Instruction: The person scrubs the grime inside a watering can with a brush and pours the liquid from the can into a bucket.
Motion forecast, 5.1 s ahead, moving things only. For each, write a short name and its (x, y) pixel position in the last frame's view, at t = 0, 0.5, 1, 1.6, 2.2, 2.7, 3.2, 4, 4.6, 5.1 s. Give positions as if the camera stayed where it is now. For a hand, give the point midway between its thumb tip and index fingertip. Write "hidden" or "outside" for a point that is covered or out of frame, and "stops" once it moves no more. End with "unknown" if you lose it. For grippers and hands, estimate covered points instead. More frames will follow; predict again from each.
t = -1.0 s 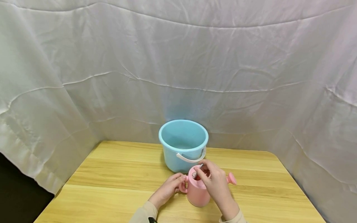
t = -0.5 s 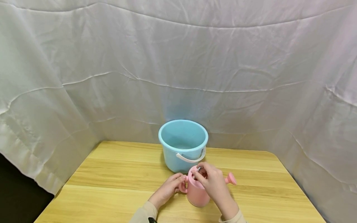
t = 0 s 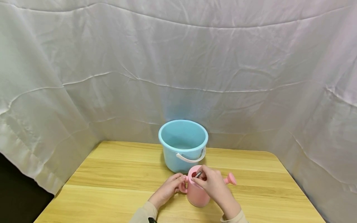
right hand: (197, 178) (197, 177) (203, 168) (202, 170) (197, 175) (198, 173) (204, 169) (201, 170) (200, 171) (198, 173)

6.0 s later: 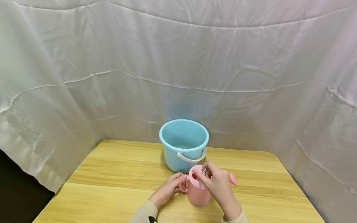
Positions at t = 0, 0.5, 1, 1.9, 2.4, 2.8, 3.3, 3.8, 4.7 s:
grey-blue scrub brush: (203, 172) (199, 172) stops
right hand: (199, 173) (197, 173) (197, 173) (197, 171) (196, 173) (196, 172) (199, 168) (201, 164) (201, 164)

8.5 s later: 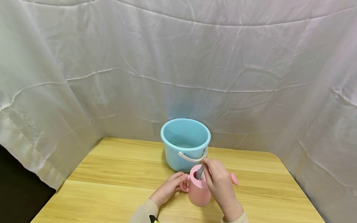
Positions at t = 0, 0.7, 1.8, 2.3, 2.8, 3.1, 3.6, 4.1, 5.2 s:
right hand: (204, 163) (206, 161) (207, 161) (204, 161) (205, 159) (206, 159) (208, 158) (207, 158) (200, 155)

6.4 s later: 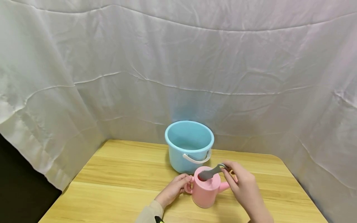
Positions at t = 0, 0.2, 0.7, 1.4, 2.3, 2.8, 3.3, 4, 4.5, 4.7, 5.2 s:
grey-blue scrub brush: (212, 172) (216, 174) (221, 177) (223, 173) (245, 164) (245, 166) (244, 169) (243, 174) (246, 178) (248, 180) (249, 181)
right hand: (223, 167) (229, 172) (239, 179) (242, 172) (264, 167) (260, 168) (257, 169) (254, 175) (260, 182) (263, 184) (264, 188)

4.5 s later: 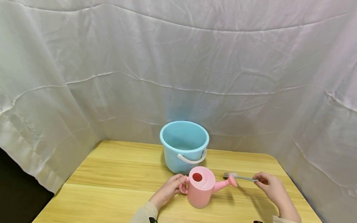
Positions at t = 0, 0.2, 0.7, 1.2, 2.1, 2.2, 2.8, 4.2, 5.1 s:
grey-blue scrub brush: (241, 178) (243, 179) (243, 181) (243, 183) (243, 185) stops
right hand: (254, 181) (257, 184) (259, 187) (258, 190) (257, 194) (257, 194) (257, 194) (264, 177) (262, 164)

